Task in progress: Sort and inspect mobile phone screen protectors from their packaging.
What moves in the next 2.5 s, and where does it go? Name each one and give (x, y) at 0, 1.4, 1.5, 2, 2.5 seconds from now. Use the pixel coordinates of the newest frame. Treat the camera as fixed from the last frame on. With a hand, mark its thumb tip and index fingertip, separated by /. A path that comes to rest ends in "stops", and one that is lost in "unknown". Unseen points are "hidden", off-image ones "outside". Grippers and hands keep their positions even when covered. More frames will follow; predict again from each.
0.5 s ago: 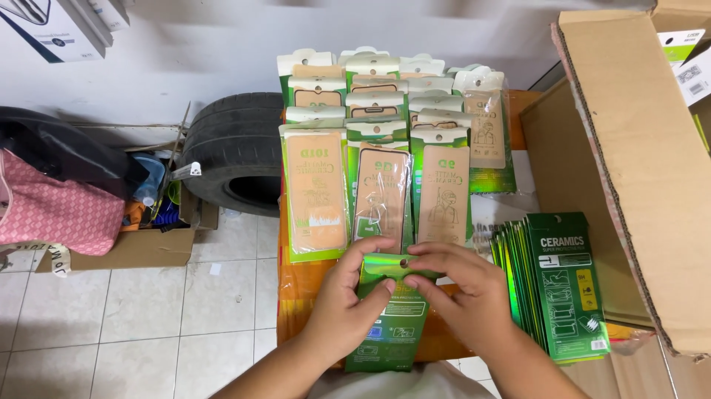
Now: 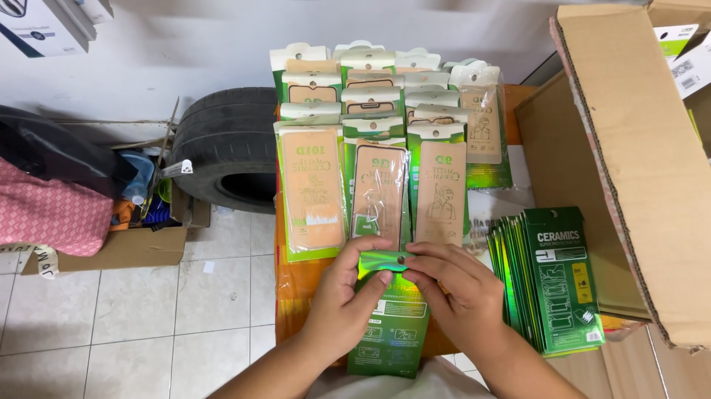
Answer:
green screen protector package: (391, 314) (546, 275) (546, 275) (561, 277) (561, 277)
left hand: (390, 276)/(391, 246) (529, 311)/(540, 246) (525, 313)/(531, 247) (362, 295)/(354, 222) (344, 306)/(337, 237)
right hand: (409, 272)/(413, 259) (520, 290)/(555, 247) (524, 294)/(553, 250) (431, 276)/(435, 258) (396, 258)/(409, 272)

